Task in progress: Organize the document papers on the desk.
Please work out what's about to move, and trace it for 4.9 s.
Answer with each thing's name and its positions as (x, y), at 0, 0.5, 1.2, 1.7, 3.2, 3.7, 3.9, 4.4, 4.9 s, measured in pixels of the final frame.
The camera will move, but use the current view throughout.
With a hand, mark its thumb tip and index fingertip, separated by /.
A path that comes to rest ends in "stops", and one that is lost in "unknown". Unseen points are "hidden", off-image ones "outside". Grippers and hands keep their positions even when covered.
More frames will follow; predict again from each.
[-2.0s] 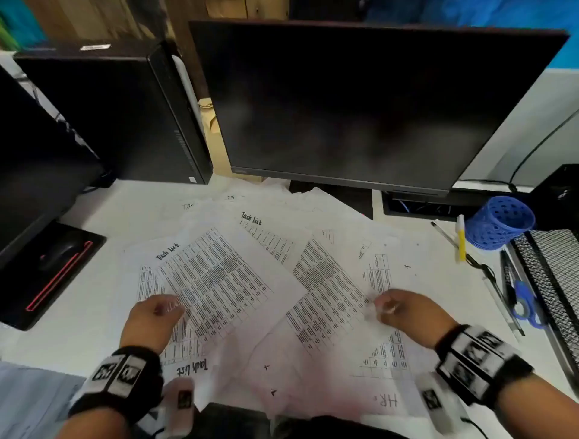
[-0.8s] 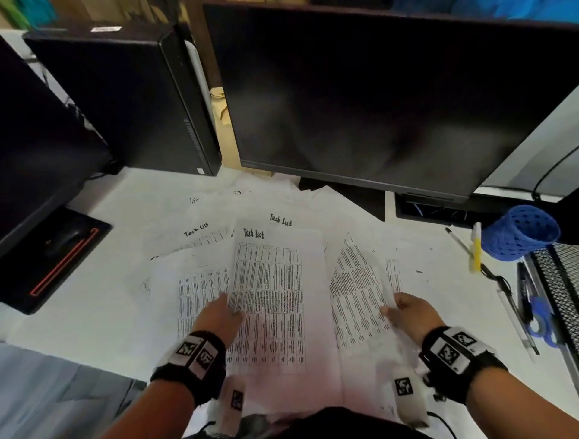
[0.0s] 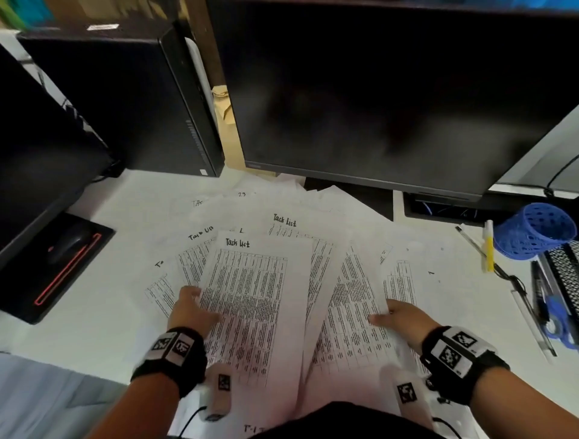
stack of printed papers with bold Task List heading: (262, 315) (271, 299) (288, 311) (298, 301) (274, 319) (294, 299) (295, 295) (282, 266) (287, 275)
left hand: (220, 317)/(197, 291) (238, 283)/(224, 273) (245, 296)/(231, 288) (256, 285)/(228, 259) (251, 318)/(244, 313) (257, 270)/(256, 249) (254, 265)/(252, 258) (245, 245)/(214, 248) (244, 254)/(231, 232)
right hand: (365, 318)/(366, 313) (379, 326)/(376, 312) (354, 308)/(357, 305) (349, 310)/(353, 291) (360, 287)/(356, 283) (387, 263)/(378, 263) (397, 253)/(386, 264) (388, 256)/(372, 256) (353, 272)/(356, 258)

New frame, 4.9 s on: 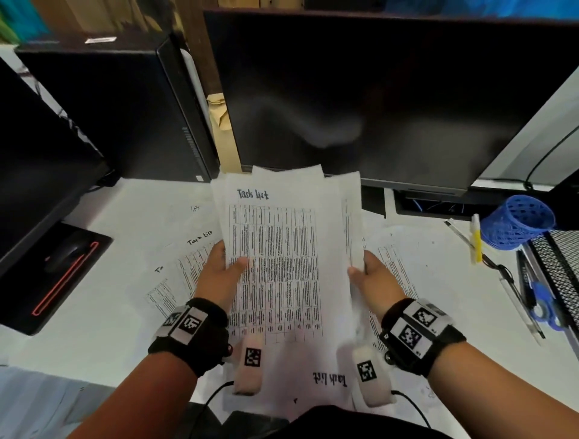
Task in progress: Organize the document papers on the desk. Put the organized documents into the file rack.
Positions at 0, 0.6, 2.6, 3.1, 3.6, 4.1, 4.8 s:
stack of printed papers with bold Task List heading: (288, 272) (308, 233) (317, 217) hidden hidden hidden hidden
left hand: (246, 252)/(231, 232) (260, 228)/(244, 204) (273, 230)/(268, 213) unknown
right hand: (351, 266)/(353, 253) (353, 230)/(367, 207) (386, 274)/(380, 276) unknown

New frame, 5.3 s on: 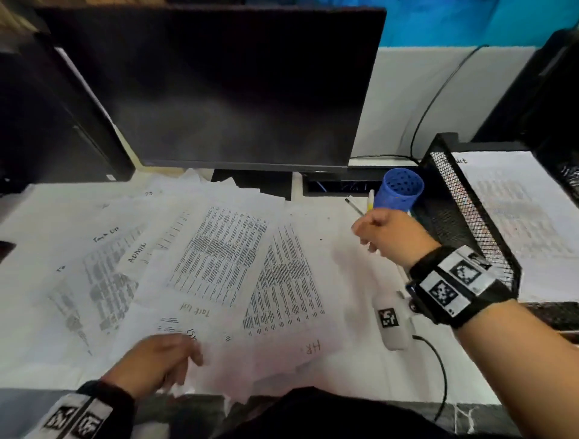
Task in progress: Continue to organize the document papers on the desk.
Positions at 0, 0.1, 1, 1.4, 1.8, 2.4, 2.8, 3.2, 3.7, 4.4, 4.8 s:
stack of printed papers with faint Task List heading: (219, 258) (219, 258) (229, 262) (236, 273) (188, 291) (172, 322) (175, 316) (177, 318) (180, 294) (166, 327) (170, 322)

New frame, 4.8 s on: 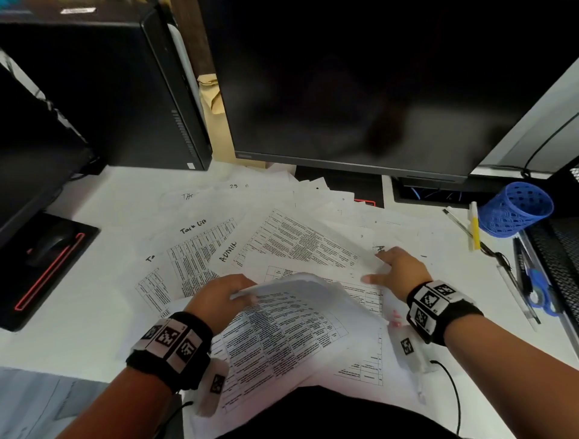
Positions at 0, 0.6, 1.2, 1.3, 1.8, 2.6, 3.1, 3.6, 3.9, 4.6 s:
stack of printed papers with faint Task List heading: (282, 335) (298, 309) (298, 307) (301, 305) (274, 286) (292, 308) (313, 299) (302, 277) (280, 262) (331, 238)
left hand: (256, 295)/(257, 301) (288, 264)/(290, 260) (284, 256)/(279, 247) (288, 258)/(283, 251) (234, 245)/(228, 216) (250, 283)/(246, 273) (276, 281)/(270, 269) (267, 263)/(255, 255) (242, 259)/(238, 255) (269, 215)/(268, 198)
right hand: (362, 277)/(371, 258) (365, 277)/(365, 280) (371, 248)/(373, 236) (369, 241)/(371, 228) (383, 280)/(383, 279) (375, 266)/(383, 266) (388, 255)/(377, 248) (391, 246)/(377, 246) (368, 287)/(366, 286) (429, 173)/(432, 172)

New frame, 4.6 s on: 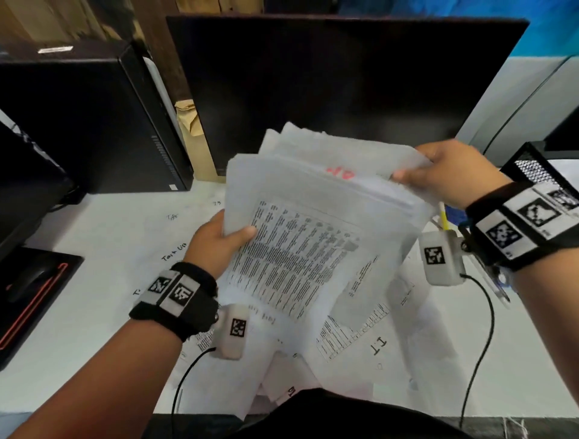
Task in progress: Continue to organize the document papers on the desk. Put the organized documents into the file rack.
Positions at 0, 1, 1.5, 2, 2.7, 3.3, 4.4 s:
stack of printed papers with faint Task List heading: (312, 240) (315, 197) (315, 221) (310, 225) (315, 217) (333, 215) hidden
left hand: (253, 225)/(250, 209) (265, 209)/(256, 197) (274, 220)/(252, 198) (249, 215)/(245, 195) (265, 223)/(261, 212) (292, 213)/(298, 200) unknown
right hand: (390, 173)/(393, 172) (354, 189)/(367, 171) (378, 163)/(404, 103) (363, 216)/(367, 195) (367, 239)/(366, 222) (407, 268)/(401, 268) unknown

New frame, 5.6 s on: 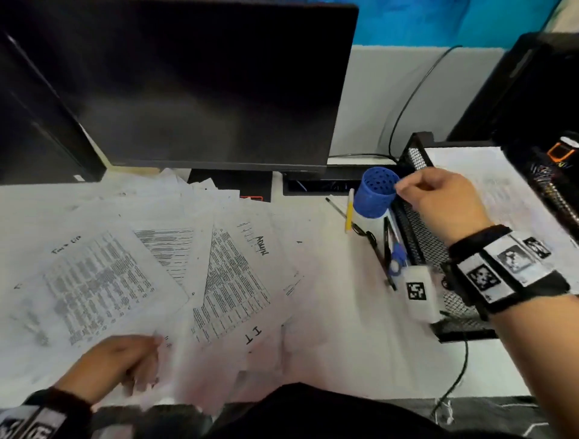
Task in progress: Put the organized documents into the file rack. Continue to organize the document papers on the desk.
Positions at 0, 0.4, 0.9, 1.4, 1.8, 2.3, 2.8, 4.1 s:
stack of printed Task List and Admin papers: (101, 288) (125, 282) (171, 290) (197, 301) (144, 323) (184, 340) (155, 286) (189, 289)

